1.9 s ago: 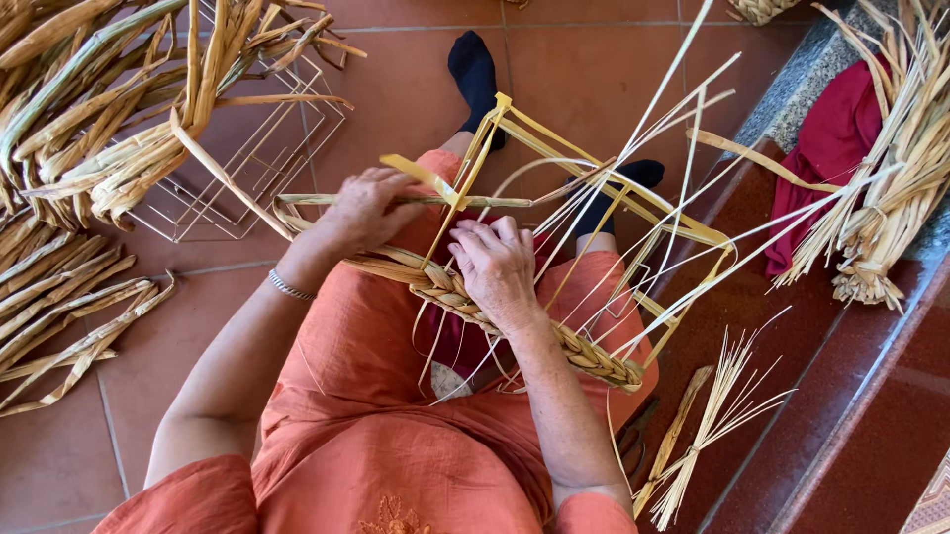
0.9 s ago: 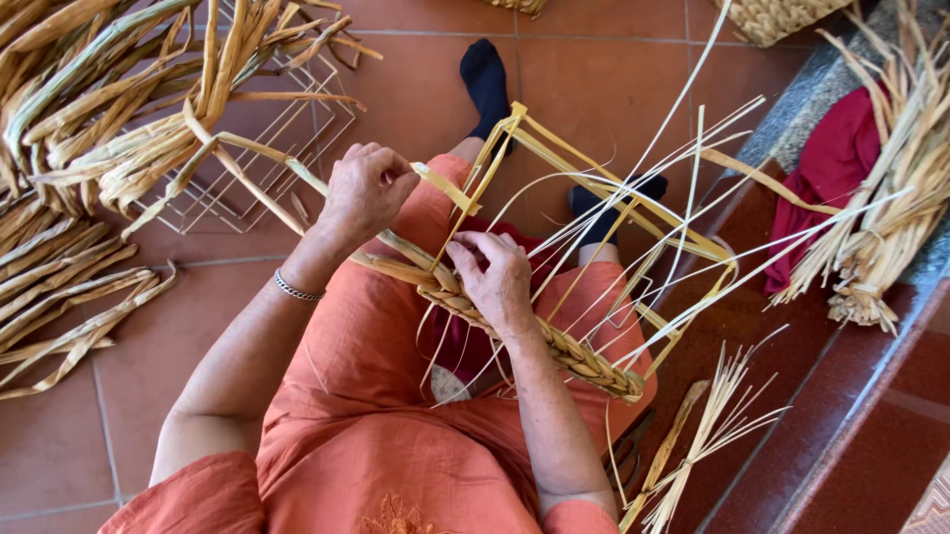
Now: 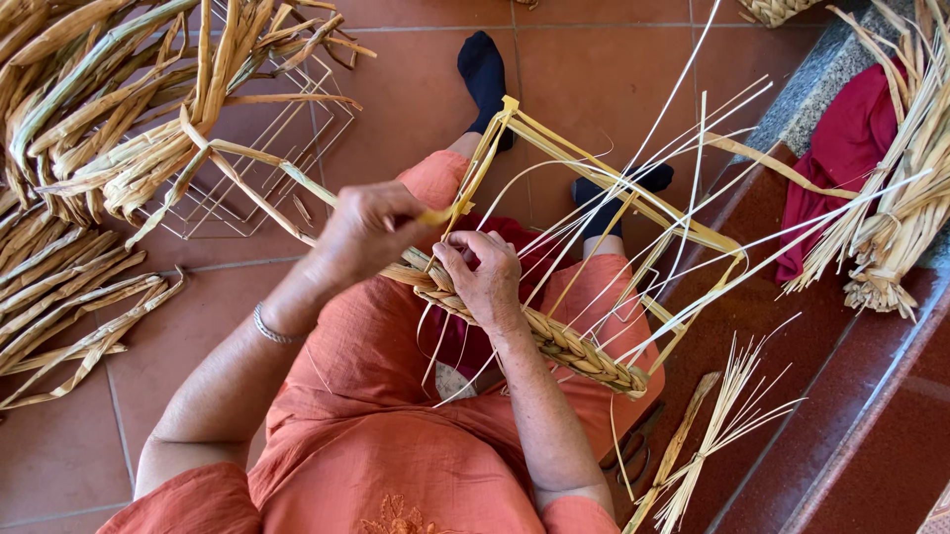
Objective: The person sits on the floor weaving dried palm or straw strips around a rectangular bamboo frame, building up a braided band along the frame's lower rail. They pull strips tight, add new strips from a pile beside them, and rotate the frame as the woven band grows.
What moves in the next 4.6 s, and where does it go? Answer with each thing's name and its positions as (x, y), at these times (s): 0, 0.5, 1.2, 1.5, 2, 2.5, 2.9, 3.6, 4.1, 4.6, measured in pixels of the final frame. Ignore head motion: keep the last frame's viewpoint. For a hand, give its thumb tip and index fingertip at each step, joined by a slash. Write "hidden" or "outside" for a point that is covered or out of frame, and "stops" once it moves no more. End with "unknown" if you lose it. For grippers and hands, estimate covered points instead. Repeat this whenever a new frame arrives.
short yellow strip: (439, 215) (378, 221) (432, 307) (410, 372) (398, 364) (419, 345) (426, 358) (477, 397) (498, 366) (479, 329)
long greenish dried stalk: (285, 168) (278, 161) (318, 184) stops
left hand: (433, 224)/(429, 219) (388, 236)/(383, 213) (419, 377)/(390, 354) (413, 380)/(428, 355) (365, 343)/(372, 328) (398, 339)/(402, 328) (398, 350)/(415, 337) (469, 410)/(483, 399) (483, 364)/(481, 359) (466, 343)/(472, 333)
right hand: (437, 250)/(448, 248) (441, 245)/(462, 229) (459, 318)/(458, 325) (422, 376)/(434, 376) (421, 376)/(429, 360) (432, 368)/(451, 360) (453, 372)/(468, 371) (474, 396)/(482, 378) (498, 375)/(500, 352) (477, 336)/(480, 328)

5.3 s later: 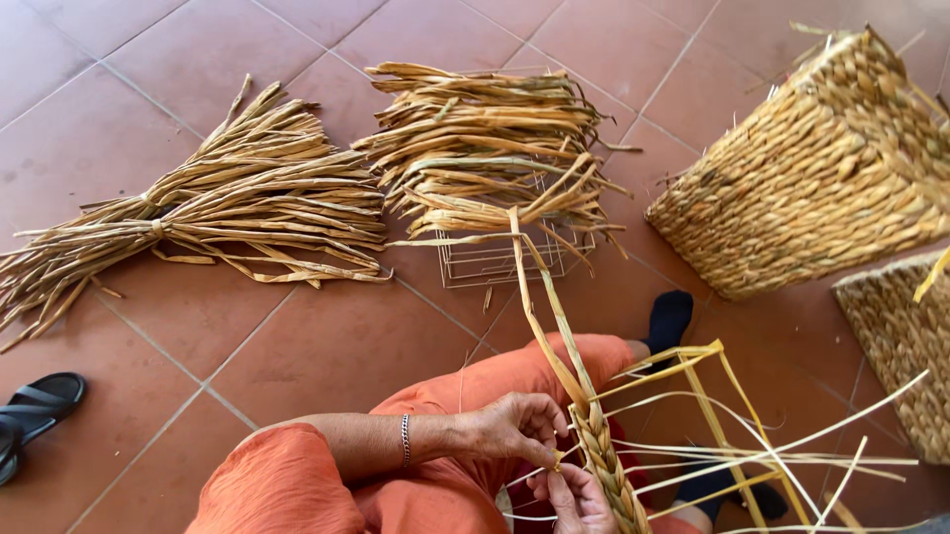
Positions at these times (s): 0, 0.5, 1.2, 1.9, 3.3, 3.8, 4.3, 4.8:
rectangular basket frame with braided band: (683, 460) (683, 460) (683, 460) (639, 517) (626, 510) (636, 526) outside outside
short yellow strip: (555, 461) (561, 465) outside hidden outside stops
left hand: (553, 462)/(561, 441) (546, 463)/(561, 463) outside outside outside outside outside outside
right hand: (554, 468)/(555, 460) (574, 471)/(562, 475) outside outside outside outside outside outside

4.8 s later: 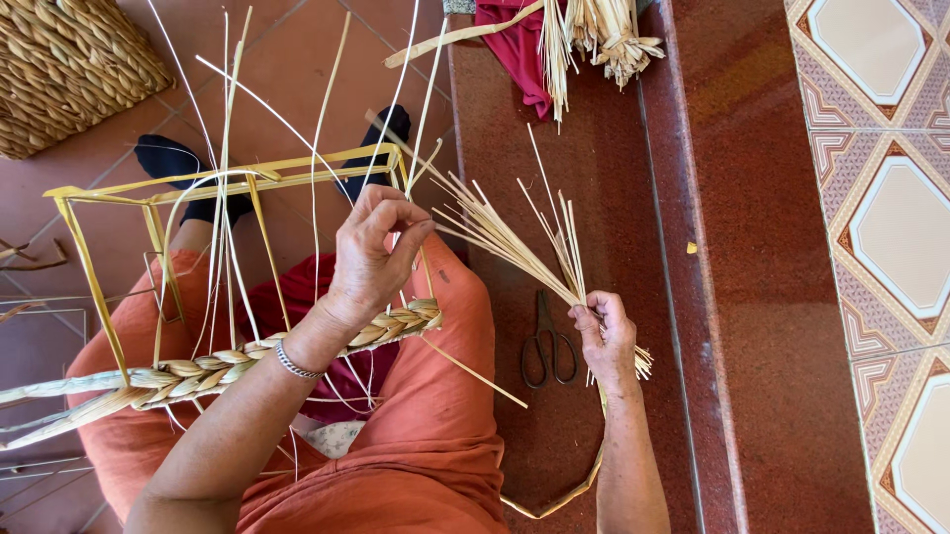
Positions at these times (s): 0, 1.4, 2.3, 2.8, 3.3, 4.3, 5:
rectangular basket frame with braided band: (252, 289) (252, 289) (252, 289) (252, 289) (252, 289) (252, 289) (218, 265)
pair of thin pale splints: hidden (392, 243) (466, 251) (459, 231) (448, 230) (422, 236) (58, 295)
left hand: (430, 225)/(420, 217) (305, 343)/(312, 318) (362, 318)/(364, 300) (366, 321)/(375, 313) (354, 321)/(363, 324) (362, 316)/(374, 314) (115, 413)/(116, 402)
right hand: (578, 307)/(585, 302) (367, 280)/(356, 275) (399, 284)/(396, 276) (407, 275)/(405, 265) (398, 284)/(392, 280) (389, 289)/(387, 286) (205, 329)/(197, 325)

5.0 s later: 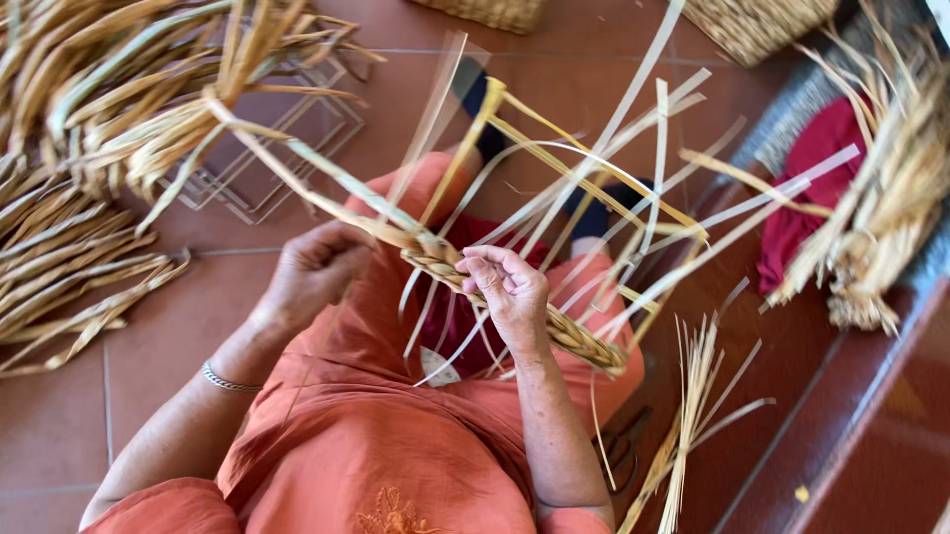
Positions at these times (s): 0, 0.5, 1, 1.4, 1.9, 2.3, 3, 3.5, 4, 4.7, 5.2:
rectangular basket frame with braided band: (552, 245) (540, 235) (532, 232) (519, 218) (491, 196) (502, 204) (452, 191) (435, 176) (516, 215) (530, 216) (528, 219)
long greenish dried stalk: (319, 160) (307, 144) (296, 137) (272, 134) (272, 134) (268, 123) (285, 113) (298, 117) (306, 122) (323, 120) (351, 108)
pair of thin pale splints: (416, 156) (210, 184) (151, 164) (96, 39) (85, 31) (61, 4) (24, 15) (157, 101) (369, 188) (383, 156) (411, 114)
left hand: (367, 254)/(373, 247) (298, 262)/(306, 253) (264, 230)/(272, 224) (202, 64)/(201, 65) (176, 63)/(172, 65) (189, 81)/(173, 71) (107, 13)/(107, 21) (257, 208)/(264, 208) (430, 243)/(425, 229) (434, 236)/(429, 235) (427, 245)/(427, 221)
right hand: (475, 261)/(468, 251) (359, 227)/(351, 186) (322, 222)/(314, 170) (298, 201)/(291, 199) (286, 237)/(287, 227) (250, 213)/(254, 199) (495, 94)/(470, 82) (368, 117)/(379, 81) (339, 143)/(341, 129) (394, 202)/(405, 192) (417, 188)/(423, 176)

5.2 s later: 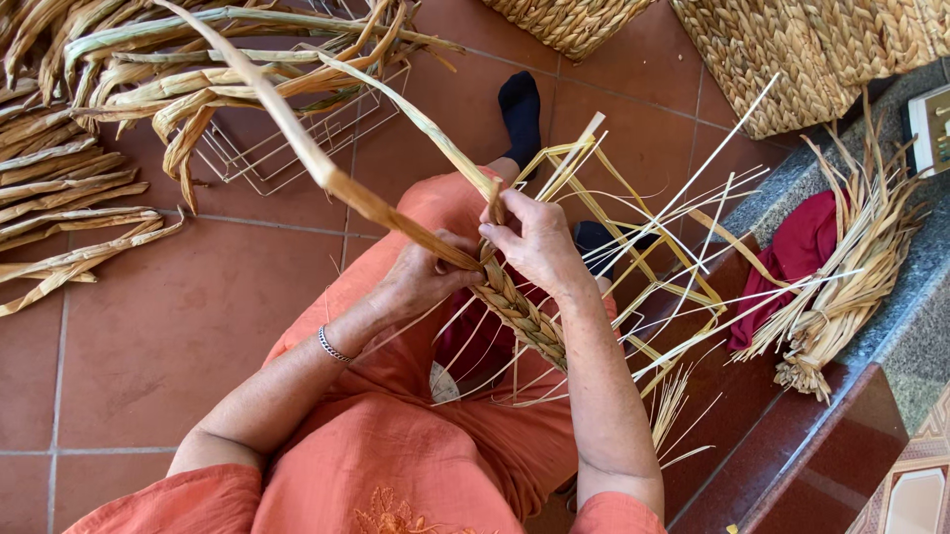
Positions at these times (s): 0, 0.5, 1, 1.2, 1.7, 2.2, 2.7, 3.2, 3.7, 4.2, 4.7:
long greenish dried stalk: (423, 125) (431, 112) (456, 115) (442, 106) (457, 131) (415, 143) (415, 139) (415, 137) (420, 133) (415, 155) (386, 157)
left hand: (475, 279)/(477, 254) (483, 237)/(472, 219) (473, 243)/(456, 217) (476, 246)/(474, 235) (501, 236)/(500, 236) (484, 283)/(473, 261) (477, 270)/(470, 260) (481, 274)/(470, 264) (469, 284)/(482, 265) (490, 276)/(492, 266) (484, 269)/(481, 240)
right hand: (483, 227)/(492, 216) (495, 232)/(501, 224) (502, 256)/(512, 238) (504, 255)/(502, 246) (504, 248)/(516, 218) (517, 269)/(527, 250) (561, 269)/(559, 268) (620, 347)/(608, 327) (684, 471)/(662, 447) (574, 342)/(574, 332) (512, 269)/(509, 256)

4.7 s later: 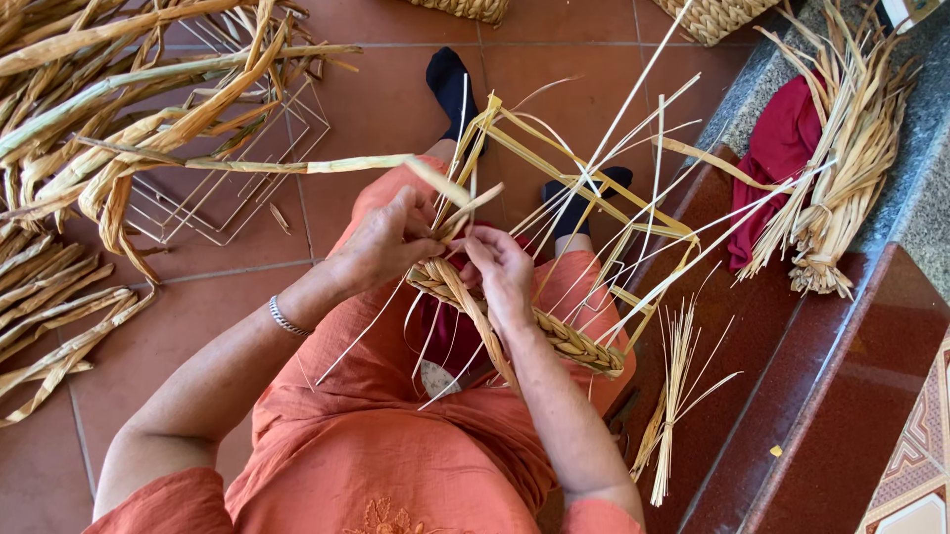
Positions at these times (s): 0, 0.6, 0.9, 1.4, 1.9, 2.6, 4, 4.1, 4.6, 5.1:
long greenish dried stalk: (312, 166) (302, 201) (261, 171) (588, 232) hidden hidden hidden hidden hidden hidden
left hand: (437, 249)/(426, 221) (448, 256)/(443, 248) (438, 265)/(435, 258) (439, 244)/(453, 211) (467, 257)/(456, 257) (451, 273)/(465, 271) (461, 261)/(455, 255) (460, 269)/(454, 260) (458, 252)/(467, 225) (470, 262)/(478, 258)
right hand: (468, 242)/(465, 230) (467, 249)/(455, 217) (466, 258)/(482, 259) (550, 343)/(557, 353) (493, 351)/(511, 329) (536, 261)/(550, 261) (511, 297)/(521, 272) (490, 281)/(508, 269) (492, 299)/(506, 307) (485, 316)/(480, 293)

